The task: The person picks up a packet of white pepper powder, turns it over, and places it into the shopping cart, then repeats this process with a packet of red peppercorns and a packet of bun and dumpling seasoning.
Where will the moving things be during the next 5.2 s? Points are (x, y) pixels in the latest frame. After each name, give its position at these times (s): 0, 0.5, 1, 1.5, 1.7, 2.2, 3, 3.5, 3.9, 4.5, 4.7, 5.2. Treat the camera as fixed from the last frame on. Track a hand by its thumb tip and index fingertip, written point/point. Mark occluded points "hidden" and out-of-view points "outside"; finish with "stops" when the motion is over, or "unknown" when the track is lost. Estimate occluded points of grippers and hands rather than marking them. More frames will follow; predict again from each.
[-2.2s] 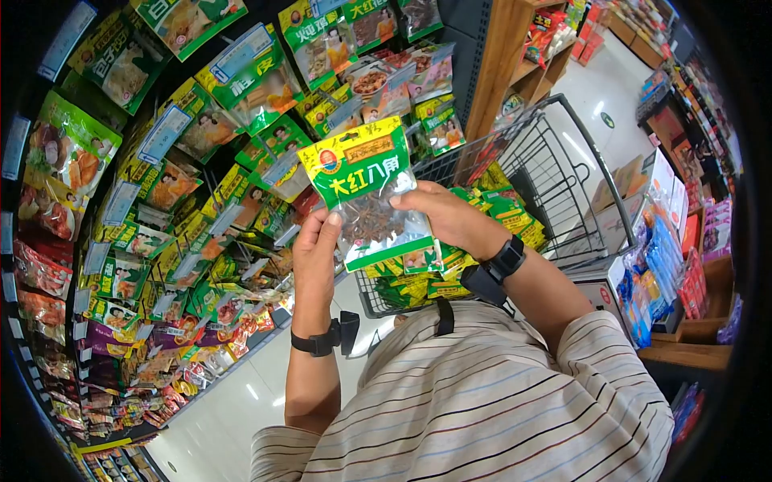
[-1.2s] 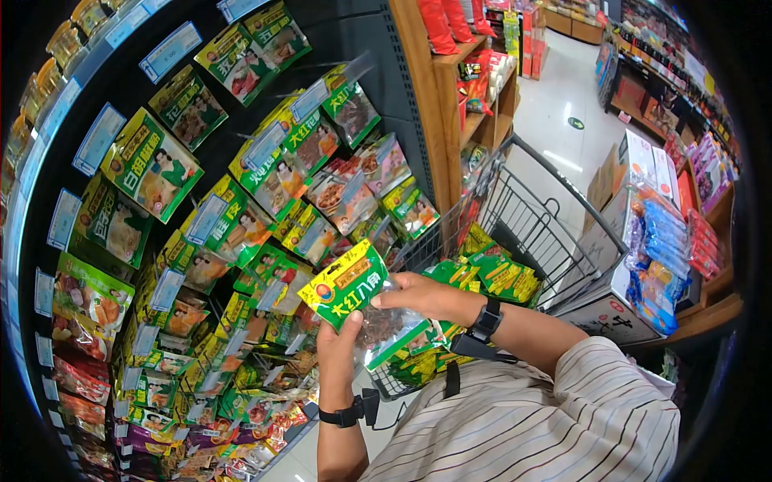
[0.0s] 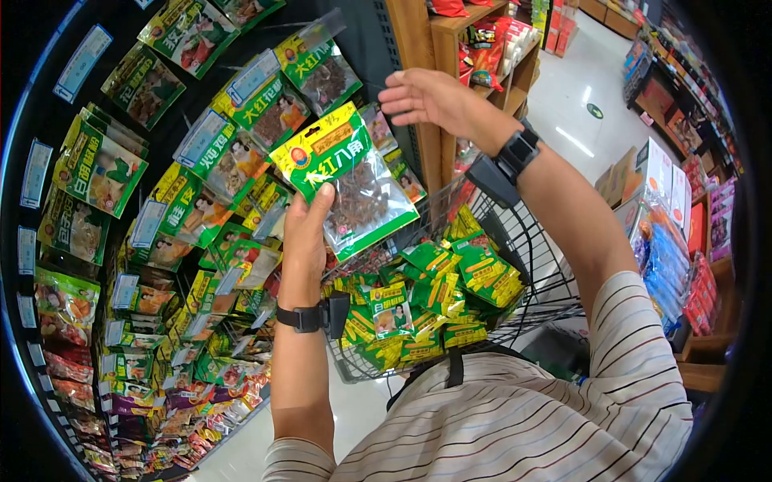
green and yellow star anise packet: (344, 183) (337, 159) (336, 140) (335, 124) (333, 117) (339, 82) (335, 73) (324, 74) stops
clear plastic price tag holder: (322, 29) (322, 29) (322, 29) (324, 29) (327, 27) (322, 20) (325, 22) (332, 20) (340, 19) (377, 13) (377, 13) hidden
left hand: (326, 186)/(326, 175) (318, 161)/(319, 153) (323, 140)/(321, 133) (325, 123)/(320, 115) (325, 116)/(318, 107) (331, 78)/(324, 73) (323, 68)/(320, 68) (316, 88)/(294, 88) (358, 253)/(357, 245) (358, 340)/(360, 334) (368, 349)/(371, 343) (331, 363)/(332, 358)
right hand: (400, 74)/(388, 84) (363, 34)/(358, 43) (360, 28)/(351, 38) (360, 14)/(347, 24) (365, 7)/(350, 13) outside outside/(341, 3) (373, 31)/(356, 36) (430, 189)/(418, 198) outside/(418, 475) outside (411, 384)/(394, 374)

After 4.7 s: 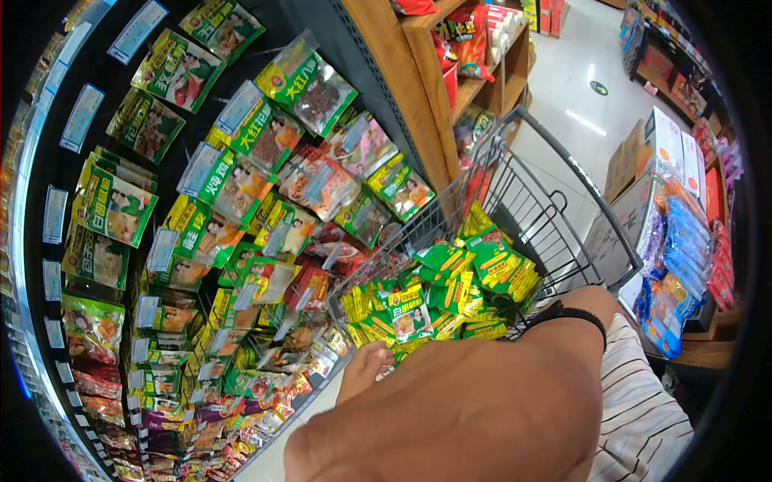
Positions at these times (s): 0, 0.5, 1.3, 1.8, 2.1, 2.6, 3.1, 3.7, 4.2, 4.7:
left hand: (379, 352)/(383, 347) (345, 368)/(347, 364) (397, 350)/(393, 351) (390, 344)/(383, 343) (388, 341)/(383, 341) (353, 326)/(350, 326) (350, 306)/(341, 306) (352, 312)/(346, 308) (381, 304)/(380, 308) (371, 303)/(370, 305)
right hand: outside (390, 384)/(380, 374) (463, 289)/(459, 296) (459, 292)/(455, 300) (456, 296)/(453, 303) (455, 295)/(454, 304) (462, 289)/(461, 299) (463, 291)/(464, 300) (471, 293)/(471, 302) (468, 295)/(467, 304)

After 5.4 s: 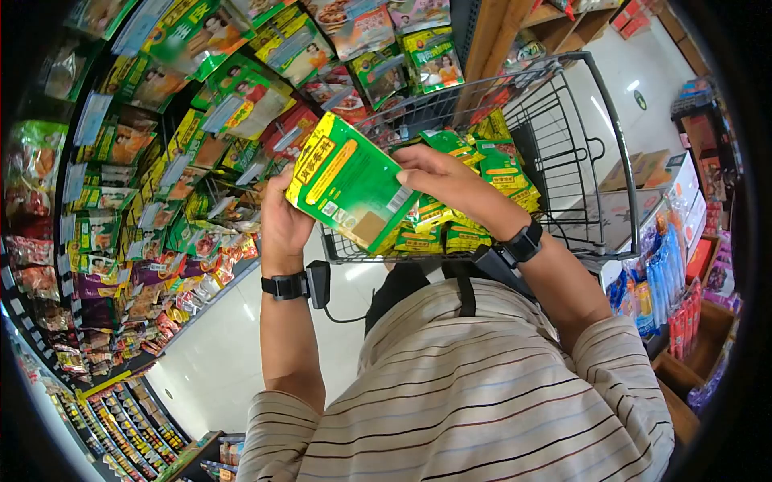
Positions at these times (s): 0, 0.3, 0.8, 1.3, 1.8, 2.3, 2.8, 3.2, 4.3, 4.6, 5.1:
green bun and dumpling seasoning packet: (353, 184) (297, 204) (235, 218) (212, 219) (256, 182) (254, 187) (173, 187) (115, 188) (36, 172) (29, 188) (63, 247)
left hand: (287, 170)/(309, 162) (224, 192)/(256, 179) (221, 243)/(234, 218) (214, 240)/(222, 214) (201, 234)/(205, 216) (237, 221)/(245, 215) (172, 229)/(178, 200) (123, 234)/(125, 200) (45, 216)/(50, 192) (48, 208)/(62, 178) (81, 240)/(88, 184)
right hand: (403, 173)/(394, 166) (347, 202)/(342, 206) (285, 227)/(281, 227) (256, 243)/(263, 194) (310, 227)/(275, 195) (273, 203)/(264, 186) (196, 201)/(190, 183) (130, 195)/(132, 178) (40, 155)/(51, 143) (24, 239)/(30, 207) (137, 326)/(103, 317)

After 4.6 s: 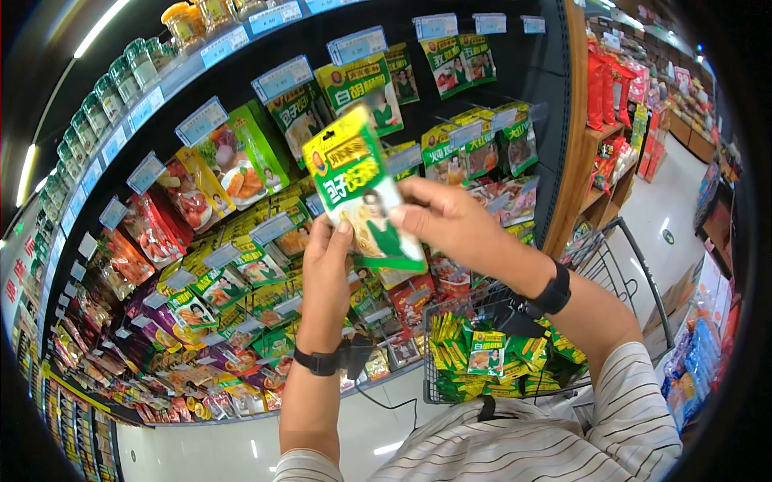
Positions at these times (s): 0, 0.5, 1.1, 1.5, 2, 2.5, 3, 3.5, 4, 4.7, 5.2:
green bun and dumpling seasoning packet: (362, 193) (323, 257) (310, 272) (310, 274) (309, 280) (303, 284) (300, 282) (301, 279) (306, 278) (315, 280) (315, 283)
left hand: (344, 221)/(353, 214) (339, 266)/(373, 236) (322, 285)/(372, 254) (322, 285)/(373, 257) (316, 289)/(370, 262) (330, 293)/(360, 263) (323, 297)/(356, 263) (323, 296)/(351, 262) (328, 295)/(364, 263) (340, 297)/(364, 264) (325, 289)/(368, 267)
right hand: (395, 215)/(379, 205) (375, 349)/(354, 325) (365, 366)/(346, 342) (368, 369)/(347, 348) (364, 375)/(350, 355) (357, 380)/(346, 359) (358, 375)/(347, 354) (360, 364)/(345, 347) (368, 363)/(351, 346) (371, 363)/(357, 346) (371, 367)/(354, 353)

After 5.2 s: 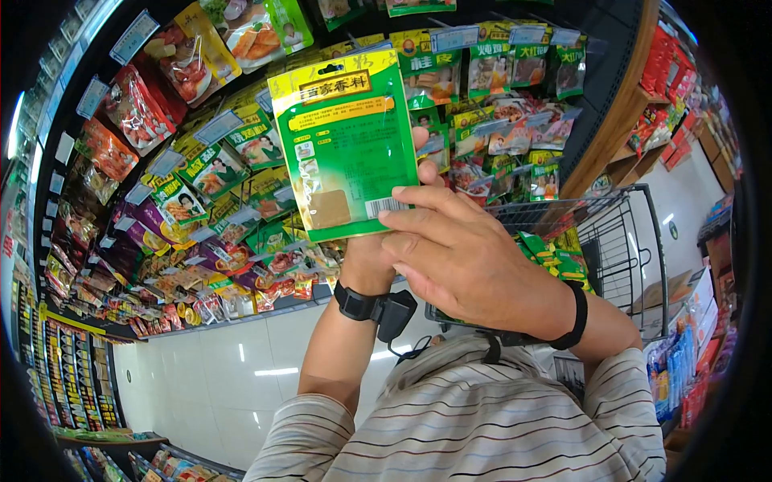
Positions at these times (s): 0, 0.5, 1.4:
left hand: (355, 158)/(418, 135) (354, 158)/(418, 135) (376, 175)/(403, 132)
right hand: (411, 269)/(394, 246) (408, 271)/(390, 244) (413, 263)/(398, 230)

